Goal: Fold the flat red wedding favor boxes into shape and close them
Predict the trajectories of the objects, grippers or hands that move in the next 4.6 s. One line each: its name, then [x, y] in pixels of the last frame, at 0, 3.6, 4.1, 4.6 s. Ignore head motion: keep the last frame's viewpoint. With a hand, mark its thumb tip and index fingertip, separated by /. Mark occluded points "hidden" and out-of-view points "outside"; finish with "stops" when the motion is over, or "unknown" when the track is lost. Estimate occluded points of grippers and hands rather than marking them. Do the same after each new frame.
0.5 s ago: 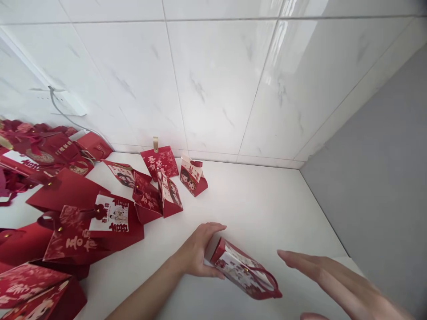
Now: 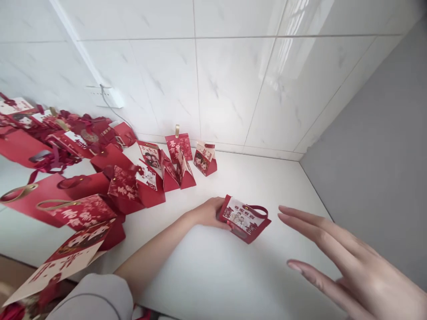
red favor box with white label and red strap: [244, 219] outside outside outside
left hand: [233, 232]/[238, 208] outside outside outside
right hand: [300, 263]/[284, 217] [222, 251]/[223, 239] stops

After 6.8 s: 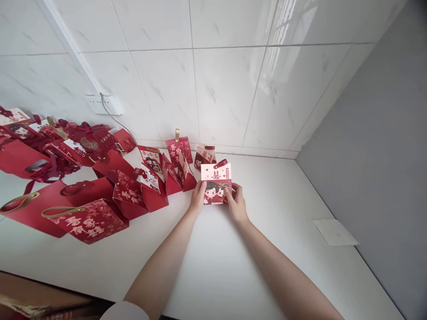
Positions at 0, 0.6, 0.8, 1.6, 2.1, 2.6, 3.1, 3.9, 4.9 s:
left hand: [205, 181]/[210, 181] [207, 184]/[210, 181] [207, 184]/[211, 181] [206, 182]/[210, 179] [211, 184]/[210, 176] [213, 186]/[215, 183] [203, 180]/[208, 180] [205, 183]/[218, 187] [222, 191]/[218, 181]
right hand: [227, 188]/[230, 184] [227, 188]/[226, 190] [229, 187]/[226, 189] [228, 188]/[224, 181] [212, 206]/[223, 179] [234, 184]/[227, 182] [233, 185]/[230, 176] [227, 187]/[221, 191] [226, 190]/[236, 175]

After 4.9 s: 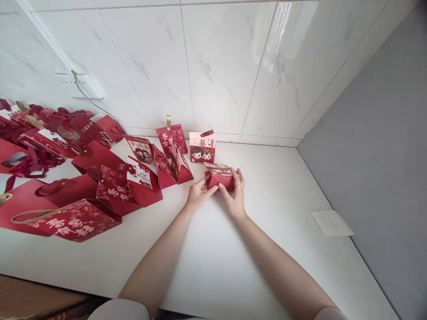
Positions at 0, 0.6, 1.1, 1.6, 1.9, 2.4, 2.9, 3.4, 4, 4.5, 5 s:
red and cream favor box with cartoon couple: [220, 178] [219, 178] [216, 169] [216, 175] [216, 175] [216, 175] [208, 172] [204, 179] [203, 181] [206, 178] [211, 171]
left hand: [217, 186]/[213, 174] [216, 185]/[213, 177] [205, 178]/[205, 169] [205, 177]/[207, 173] [206, 176]/[208, 174] [207, 176]/[208, 175] [196, 172]/[205, 173] [197, 172]/[209, 177] [198, 173]/[207, 176] [196, 173]/[204, 175] [197, 177]/[208, 178]
right hand: [221, 185]/[232, 169] [222, 185]/[224, 175] [218, 190]/[230, 170] [227, 180]/[226, 168] [227, 179]/[226, 169] [227, 179]/[225, 169] [225, 186]/[215, 178] [218, 192]/[213, 180] [219, 189]/[213, 181] [220, 194]/[214, 177] [226, 180]/[215, 187]

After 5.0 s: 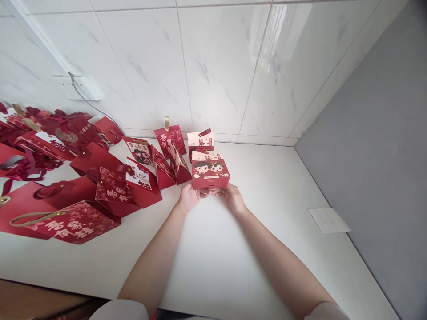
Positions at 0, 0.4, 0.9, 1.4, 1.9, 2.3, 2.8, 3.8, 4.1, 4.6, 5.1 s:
red and cream favor box with cartoon couple: [209, 171] [203, 174] [209, 173] [214, 169] [215, 170] [215, 175] [220, 174] [208, 183] [214, 189] stops
left hand: [196, 177]/[207, 178] [191, 181]/[209, 180] [197, 177]/[208, 169] [201, 177]/[205, 169] [191, 174]/[201, 170] [200, 177]/[199, 167] [209, 181]/[211, 174] [201, 178]/[197, 171] [213, 186]/[207, 178] [215, 189]/[210, 181] [215, 189]/[210, 180]
right hand: [225, 180]/[213, 186] [220, 183]/[216, 183] [216, 189]/[218, 171] [234, 178]/[218, 173] [227, 178]/[217, 177] [226, 179]/[216, 180] [229, 180]/[222, 177] [222, 182]/[217, 179] [234, 183]/[233, 169] [226, 181]/[225, 178] [225, 183]/[227, 178]

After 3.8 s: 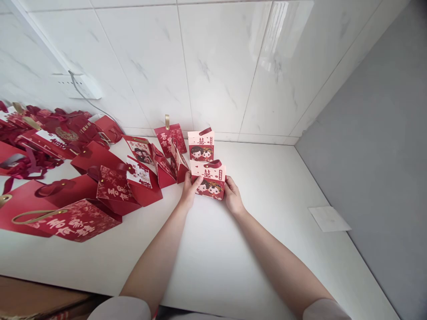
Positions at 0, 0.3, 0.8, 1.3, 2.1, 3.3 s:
red and cream favor box with cartoon couple: [209, 181] [214, 187] [215, 190] [215, 190] [218, 192] [218, 193]
left hand: [202, 177]/[197, 169] [213, 185]/[207, 177] [216, 187]/[211, 179] [215, 188]/[210, 179] [217, 190]/[213, 181] [218, 191]/[214, 181]
right hand: [222, 181]/[218, 177] [234, 181]/[233, 168] [226, 180]/[226, 176] [226, 182]/[227, 176] [236, 180]/[233, 176] [238, 180]/[235, 183]

